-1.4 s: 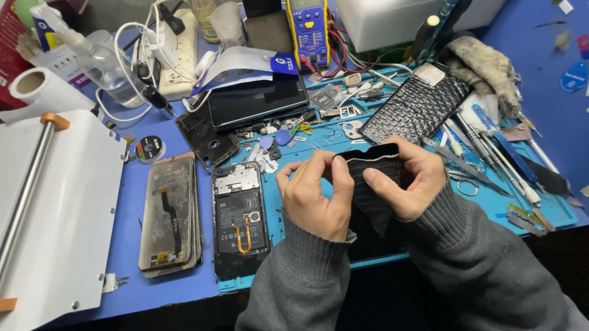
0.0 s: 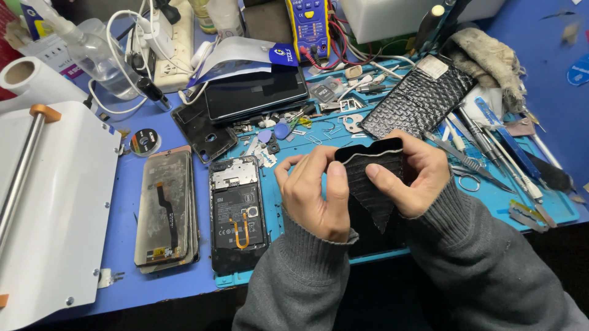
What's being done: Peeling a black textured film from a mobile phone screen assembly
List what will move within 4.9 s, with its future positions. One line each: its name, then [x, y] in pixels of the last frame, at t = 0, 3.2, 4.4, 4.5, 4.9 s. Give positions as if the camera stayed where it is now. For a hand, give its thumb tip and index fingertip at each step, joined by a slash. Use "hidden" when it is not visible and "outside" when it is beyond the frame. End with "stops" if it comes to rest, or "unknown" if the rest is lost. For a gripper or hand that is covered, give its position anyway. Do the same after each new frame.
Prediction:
phone screen assembly with black textured film: [374, 195] [382, 191] [365, 185] stops
left hand: [336, 164]/[349, 166] [357, 160]/[359, 151] [353, 157]/[348, 133] stops
right hand: [371, 164]/[373, 160] [407, 159]/[403, 139] outside outside outside

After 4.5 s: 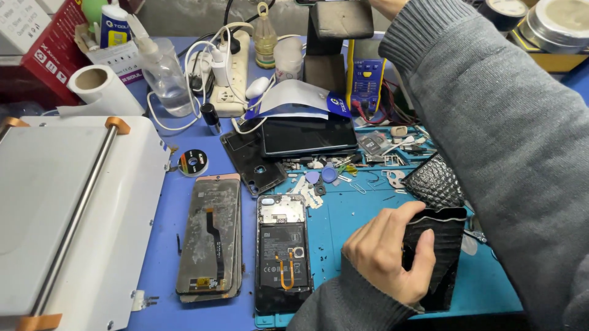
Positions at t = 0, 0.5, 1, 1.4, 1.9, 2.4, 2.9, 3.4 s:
phone screen assembly with black textured film: [438, 260] [440, 264] [446, 273] [443, 263] [442, 270] [441, 271] [438, 266] [435, 261]
left hand: [427, 231]/[423, 206] [428, 231]/[423, 208] [432, 236]/[427, 212] [432, 233]/[425, 208] [429, 235]/[423, 212] [429, 241]/[424, 219] stops
right hand: outside [464, 32]/[459, 33] [563, 40]/[548, 40] [570, 54]/[551, 55] unknown

